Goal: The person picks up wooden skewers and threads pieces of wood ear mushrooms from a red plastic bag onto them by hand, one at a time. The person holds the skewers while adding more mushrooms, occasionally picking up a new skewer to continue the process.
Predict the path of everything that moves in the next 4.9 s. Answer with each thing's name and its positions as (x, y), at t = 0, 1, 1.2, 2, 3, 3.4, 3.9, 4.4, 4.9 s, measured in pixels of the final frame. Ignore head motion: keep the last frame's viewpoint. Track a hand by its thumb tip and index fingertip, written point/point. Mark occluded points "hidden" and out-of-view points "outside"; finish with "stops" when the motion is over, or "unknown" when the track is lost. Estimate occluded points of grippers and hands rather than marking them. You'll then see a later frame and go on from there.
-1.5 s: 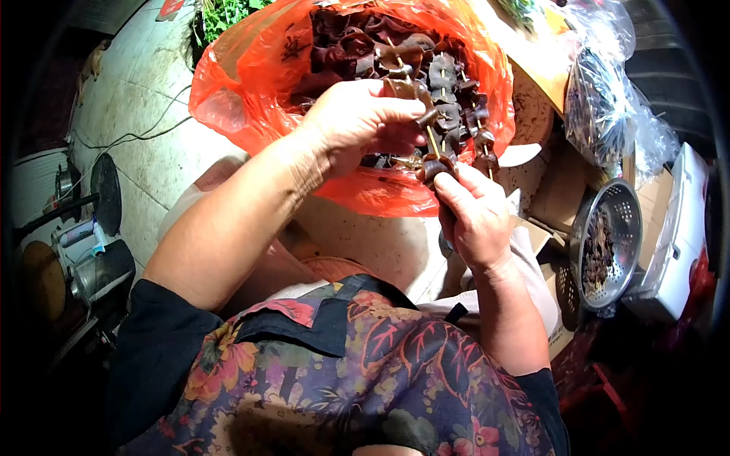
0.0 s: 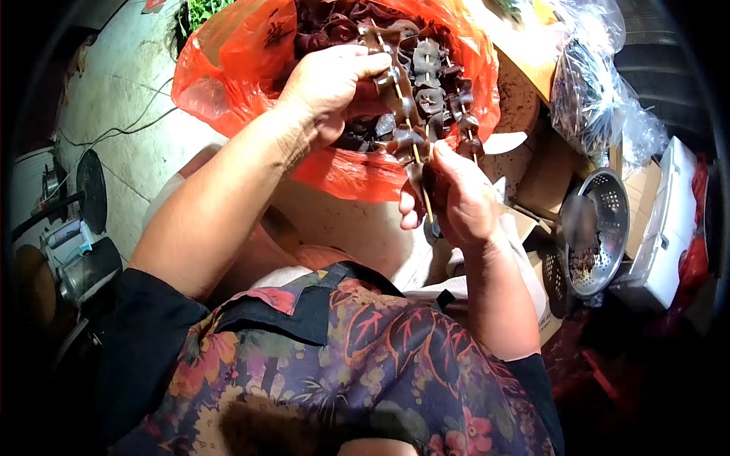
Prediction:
wooden skewer with wood ear mushrooms: (407, 121) (406, 104) (394, 99) (390, 115) (406, 114) (413, 110) (412, 117) (459, 107) (453, 106)
left hand: (386, 56)/(393, 60) (397, 67)/(397, 62) (382, 51)/(378, 48) (352, 21)/(368, 26) (384, 46)/(396, 54) (417, 113)/(420, 94) (414, 121)/(417, 103) (358, 42)/(352, 30) (353, 68)/(349, 61)
right hand: (441, 146)/(406, 165) (430, 161)/(415, 172) (454, 148)/(424, 152) (419, 173)/(417, 175) (423, 158)/(416, 151) (427, 155)/(422, 151) (425, 158)/(422, 143) (464, 152)/(462, 133) (461, 154)/(458, 134)

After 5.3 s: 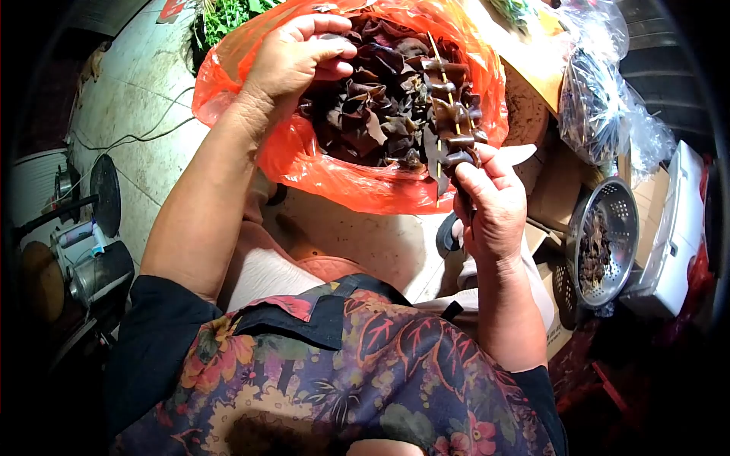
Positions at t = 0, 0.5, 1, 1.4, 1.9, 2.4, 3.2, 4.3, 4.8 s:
wooden skewer with wood ear mushrooms: (455, 120) (452, 124) (447, 122) (453, 123) (455, 124) (438, 125) (447, 125) (428, 132) (416, 135)
left hand: (343, 44)/(350, 35) (339, 98)/(360, 98) (357, 80)/(355, 79) (373, 76)/(367, 67) (380, 59)/(376, 63) (349, 37)/(360, 30) (355, 50)/(361, 36) (343, 29)/(354, 29) (344, 31)/(355, 29)
right hand: (464, 167)/(461, 148) (466, 174)/(461, 153) (459, 170)/(456, 151) (467, 171)/(461, 150) (470, 174)/(465, 151) (455, 178)/(451, 157) (464, 182)/(459, 157) (451, 195)/(446, 169) (441, 191)/(437, 170)

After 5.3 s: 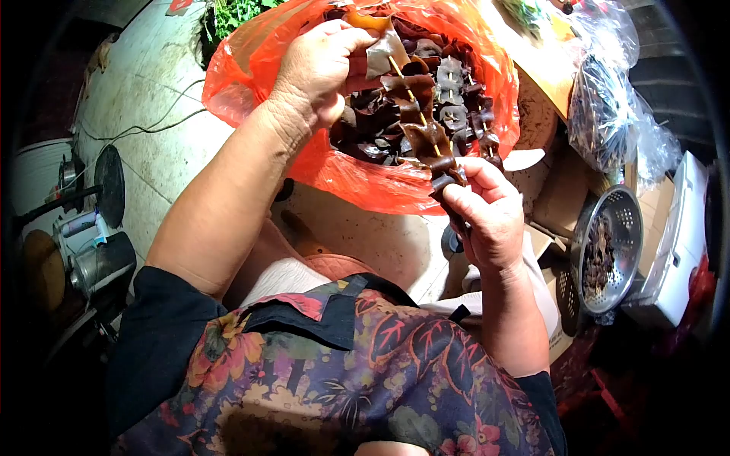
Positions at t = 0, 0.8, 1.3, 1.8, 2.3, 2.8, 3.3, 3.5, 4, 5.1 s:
wooden skewer with wood ear mushrooms: (429, 135) (427, 134) (423, 134) (425, 133) (433, 132) (433, 129) (437, 130) (440, 132) (438, 128) (473, 121)
brown wood ear mushroom piece: (381, 44) (398, 60) (387, 54) (402, 58) (415, 61) (414, 60) (414, 61) (417, 64) (416, 65) hidden
left hand: (365, 31)/(381, 31) (383, 55)/(394, 41) (366, 34)/(380, 31) (380, 45)/(390, 41) (410, 70)/(406, 49) (416, 66)/(413, 52) (429, 106)/(435, 102) (430, 109)/(434, 108) (407, 58)/(418, 64) (390, 91)/(384, 74)
right hand: (448, 189)/(447, 167) (442, 186)/(443, 166) (437, 188)/(439, 165) (439, 189)/(438, 170) (446, 187)/(446, 167) (444, 182)/(444, 161) (452, 180)/(448, 160) (453, 181)/(448, 161) (455, 177)/(452, 158) (480, 164)/(489, 154)

